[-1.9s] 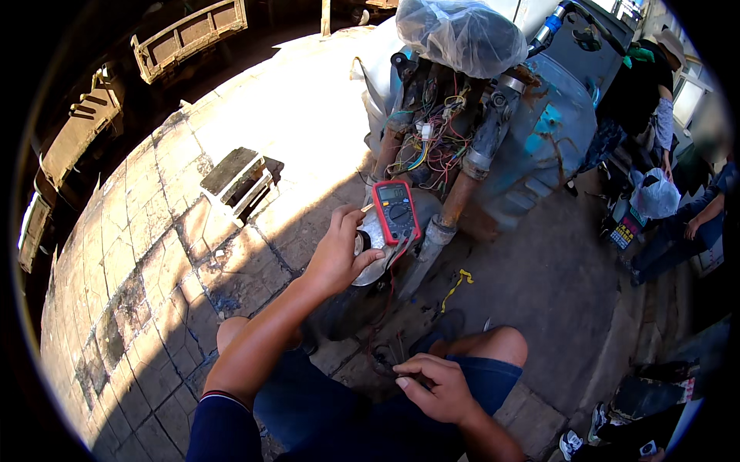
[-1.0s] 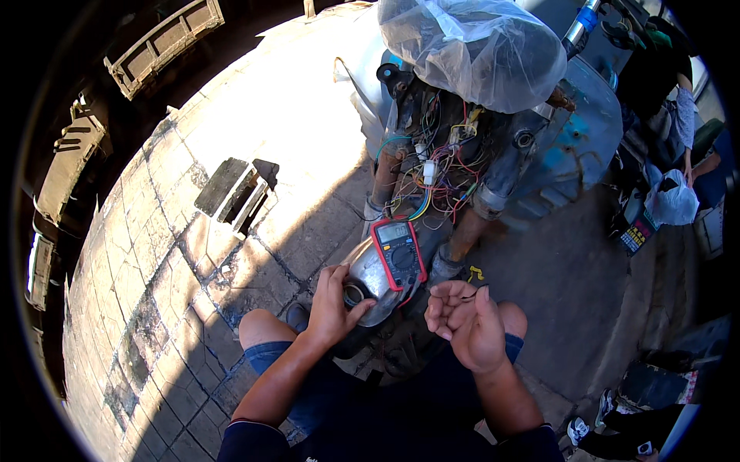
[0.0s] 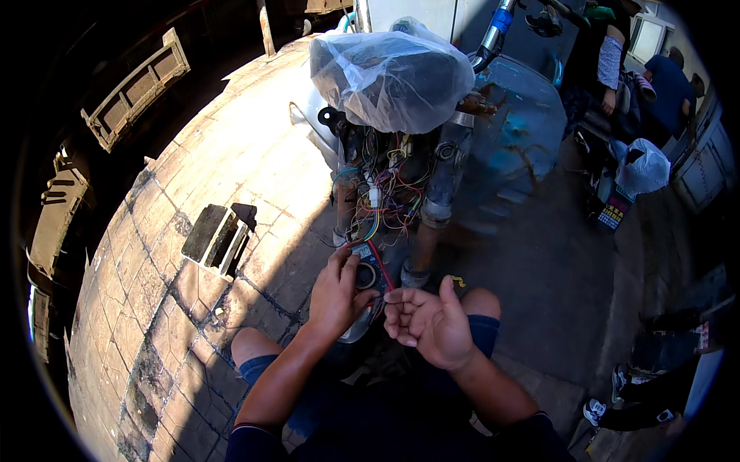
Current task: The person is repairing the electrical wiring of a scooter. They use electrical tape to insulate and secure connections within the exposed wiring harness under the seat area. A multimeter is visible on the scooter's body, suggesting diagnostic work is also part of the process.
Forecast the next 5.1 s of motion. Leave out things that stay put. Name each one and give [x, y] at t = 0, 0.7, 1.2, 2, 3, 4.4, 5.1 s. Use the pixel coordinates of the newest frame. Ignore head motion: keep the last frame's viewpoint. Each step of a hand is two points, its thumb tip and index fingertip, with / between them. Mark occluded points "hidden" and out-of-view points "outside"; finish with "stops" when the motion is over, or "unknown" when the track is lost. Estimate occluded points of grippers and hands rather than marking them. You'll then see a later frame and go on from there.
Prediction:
strip of black tape: [423, 298] [392, 303] [400, 210] [389, 146] [390, 147] [386, 148] hidden
left hand: [371, 292]/[357, 256] [384, 308]/[382, 299] [359, 183]/[360, 178] [374, 146]/[368, 141] [376, 145]/[372, 139] [381, 146]/[384, 142] [355, 150]/[354, 142]
right hand: [456, 273]/[389, 299] [427, 290]/[386, 288] [410, 208]/[405, 207] [391, 139]/[388, 140] [392, 137]/[390, 140] [388, 140]/[390, 141] [352, 136]/[357, 132]

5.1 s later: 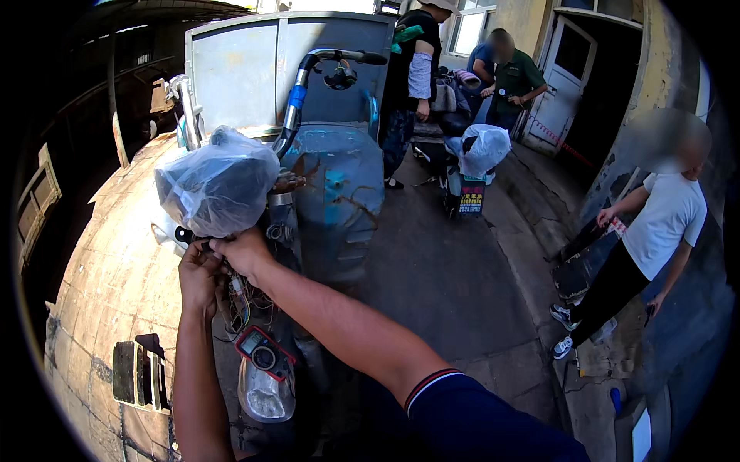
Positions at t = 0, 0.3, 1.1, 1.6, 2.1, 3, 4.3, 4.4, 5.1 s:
roll of black electrical tape: [264, 357] [264, 357] [264, 357] [264, 357] [264, 357] [264, 357] [264, 357] [264, 357] [289, 382]
left hand: [219, 253]/[216, 246] [228, 255]/[218, 243] [223, 254]/[216, 248] [226, 253]/[225, 242] [233, 253]/[231, 237] [236, 250]/[228, 238] [229, 282]/[214, 268] [232, 322]/[221, 308] [300, 401]/[294, 393]
right hand: [213, 242]/[215, 237] [226, 237]/[226, 233] [224, 236]/[219, 230] [225, 236]/[224, 239] [223, 244]/[225, 240] [236, 232]/[235, 234] [239, 227]/[244, 224] [233, 247]/[239, 234] [317, 385]/[309, 372]

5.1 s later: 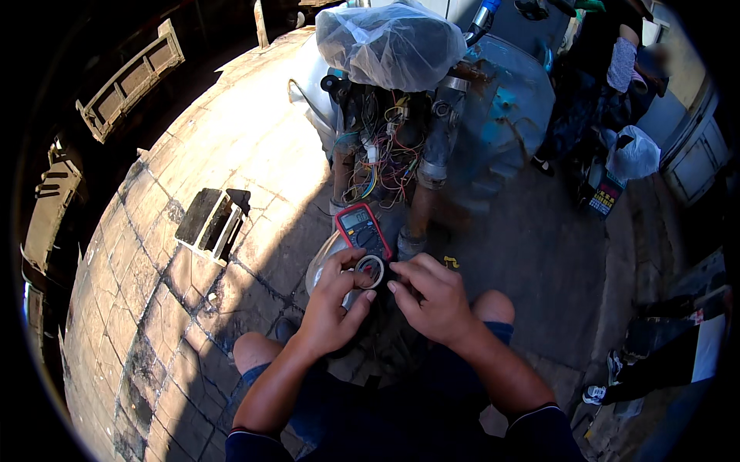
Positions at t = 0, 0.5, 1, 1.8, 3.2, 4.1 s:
roll of black electrical tape: [369, 271] [400, 358] [400, 379] [381, 401] [337, 259] [368, 238]
strip of black tape: hidden hidden hidden hidden [424, 382] [440, 344]
left hand: [369, 296]/[367, 285] [403, 376]/[400, 369] [405, 400]/[385, 399] [380, 420]/[387, 395] [358, 258]/[332, 240] [433, 361]/[436, 338]
right hand: [397, 286]/[397, 269] [424, 357]/[424, 351] [422, 352]/[420, 349] [402, 398]/[396, 392] [422, 387]/[419, 384] [452, 323]/[400, 338]

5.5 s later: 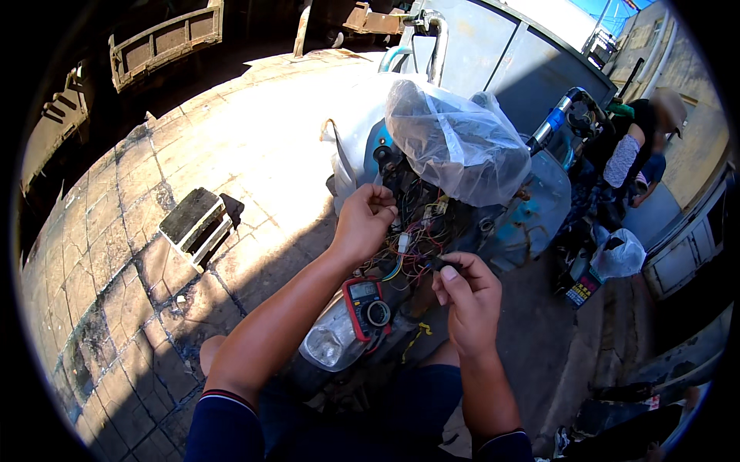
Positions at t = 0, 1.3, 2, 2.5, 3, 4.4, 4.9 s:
strip of black tape: [439, 266] [448, 255] [451, 261] [452, 261] [453, 260] [422, 203] [429, 204]
thin green wire: [391, 204] [371, 200] [375, 207] [361, 197] [359, 199] [417, 204] [418, 194]
left hand: [394, 211]/[392, 198] [362, 200]/[363, 192] [363, 214]/[364, 205] [349, 201]/[351, 193] [353, 198]/[350, 189] [410, 216]/[416, 205] [414, 196]/[415, 195]
right hand: [445, 271]/[442, 259] [446, 264]/[458, 234] [451, 272]/[463, 245] [453, 272]/[464, 245] [454, 270]/[465, 244] [435, 196]/[432, 213] [438, 198]/[432, 209]

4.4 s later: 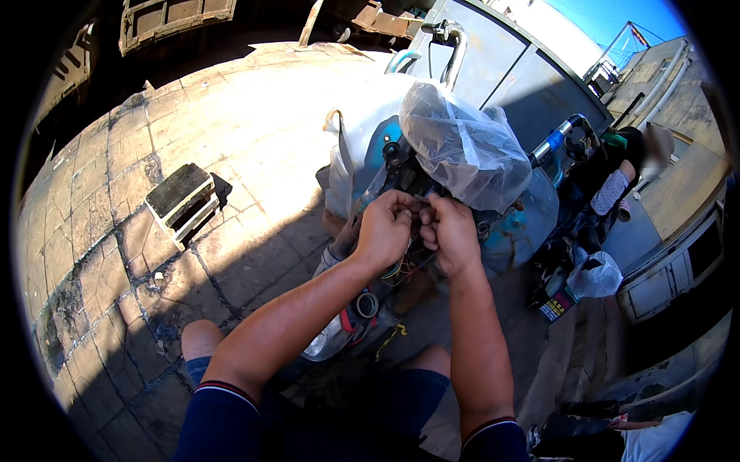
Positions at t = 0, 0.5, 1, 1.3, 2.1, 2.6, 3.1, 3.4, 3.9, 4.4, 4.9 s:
strip of black tape: [421, 201] [428, 203] [403, 211] [402, 215] [419, 197] [416, 196] [420, 195] [416, 195] [401, 189] [407, 187] hidden
thin green wire: [415, 202] [414, 193] [401, 198] [405, 199] [413, 201] [412, 201] [418, 201] [412, 200] [399, 195] [406, 193] hidden
left hand: [407, 213]/[413, 203] [411, 194]/[412, 193] [403, 192]/[407, 186] [406, 192]/[407, 189] [410, 193]/[411, 193] [410, 198]/[410, 189] [412, 202]/[411, 187] [413, 203]/[415, 191] [409, 197]/[412, 187] [416, 200]/[416, 189] [413, 203]/[415, 196]
right hand: [435, 196]/[430, 212] [436, 198]/[430, 208] [409, 213]/[401, 202] [404, 223]/[400, 204] [423, 193]/[417, 192] [423, 193]/[417, 193] [422, 194]/[417, 193] [420, 192]/[414, 194] [410, 190]/[407, 192] [413, 183]/[414, 193] [421, 202]/[416, 205]

